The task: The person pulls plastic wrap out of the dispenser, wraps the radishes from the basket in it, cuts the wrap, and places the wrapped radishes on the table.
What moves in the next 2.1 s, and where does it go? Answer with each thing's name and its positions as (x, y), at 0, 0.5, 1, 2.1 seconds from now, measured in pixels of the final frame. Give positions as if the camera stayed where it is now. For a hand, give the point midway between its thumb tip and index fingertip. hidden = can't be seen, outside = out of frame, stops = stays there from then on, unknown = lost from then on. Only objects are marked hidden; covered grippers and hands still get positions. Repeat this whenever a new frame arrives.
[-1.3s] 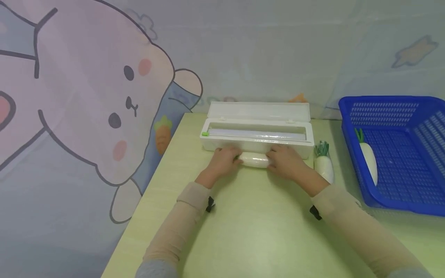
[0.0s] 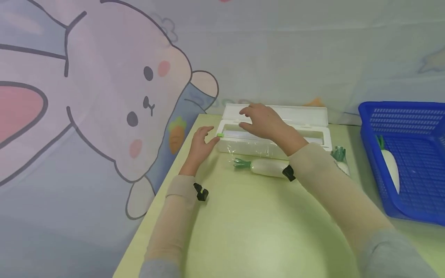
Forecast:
right hand: (238, 122) (219, 130) (220, 137) (232, 138)

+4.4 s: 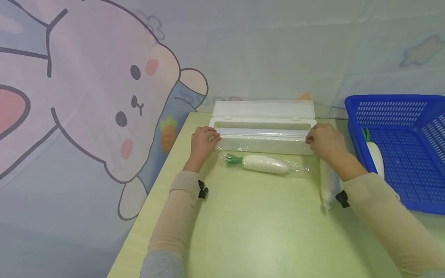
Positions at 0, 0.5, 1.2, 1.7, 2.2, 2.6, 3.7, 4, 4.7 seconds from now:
clear plastic wrap sheet: (263, 151) (263, 151) (263, 151) (261, 152) (260, 154) (260, 157) (260, 165) stops
left hand: (220, 137) (219, 137) (219, 138) (216, 146) (215, 150) (214, 151) (215, 169) (216, 170) (216, 156)
right hand: (300, 140) (304, 137) (304, 138) (295, 140) (296, 143) (298, 150) (298, 177) (295, 176) (292, 153)

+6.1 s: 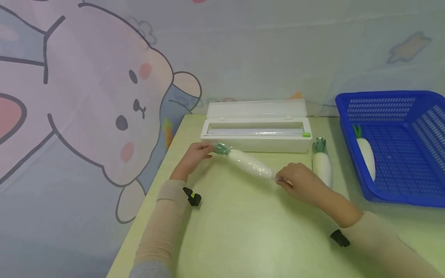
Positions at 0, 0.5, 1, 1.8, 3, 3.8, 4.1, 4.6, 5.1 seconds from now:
white radish with green top: (246, 163) (238, 192) (238, 203) (265, 191) (346, 176) (344, 180) (348, 181) (345, 177) (345, 177)
clear plastic wrap sheet: (246, 163) (238, 192) (238, 202) (265, 191) (346, 176) stops
left hand: (215, 146) (224, 154) (225, 165) (243, 157) (326, 132) (326, 140) (329, 140) (313, 119) (247, 110)
right hand: (272, 180) (254, 216) (258, 220) (283, 211) (354, 212) (352, 211) (354, 214) (350, 180) (304, 126)

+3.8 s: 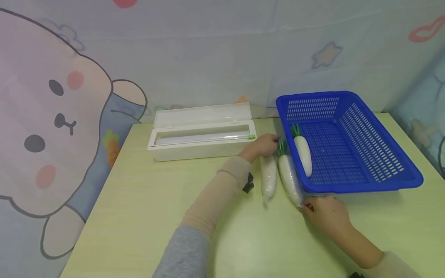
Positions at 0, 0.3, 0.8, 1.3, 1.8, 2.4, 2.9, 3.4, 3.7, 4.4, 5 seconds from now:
left hand: (274, 140) (274, 139) (256, 122) (192, 116) (158, 130) (164, 144) (164, 142) (163, 135) (162, 131) (159, 126) (154, 121)
right hand: (296, 205) (297, 207) (288, 177) (244, 129) (230, 129) (235, 138) (236, 137) (237, 128) (237, 124) (235, 118) (233, 117)

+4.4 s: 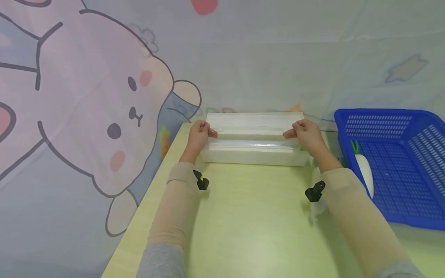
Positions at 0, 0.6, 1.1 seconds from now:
left hand: (209, 126) (206, 121) (205, 118)

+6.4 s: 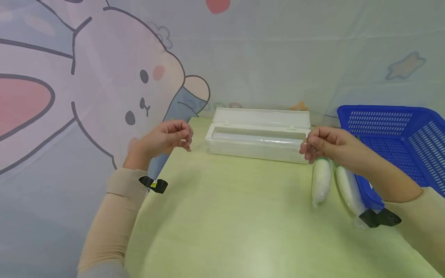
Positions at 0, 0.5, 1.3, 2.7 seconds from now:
clear plastic wrap sheet: (249, 147) (251, 174) (253, 180) (253, 180)
left hand: (191, 137) (196, 182) (205, 197) unknown
right hand: (301, 146) (290, 203) (283, 223) unknown

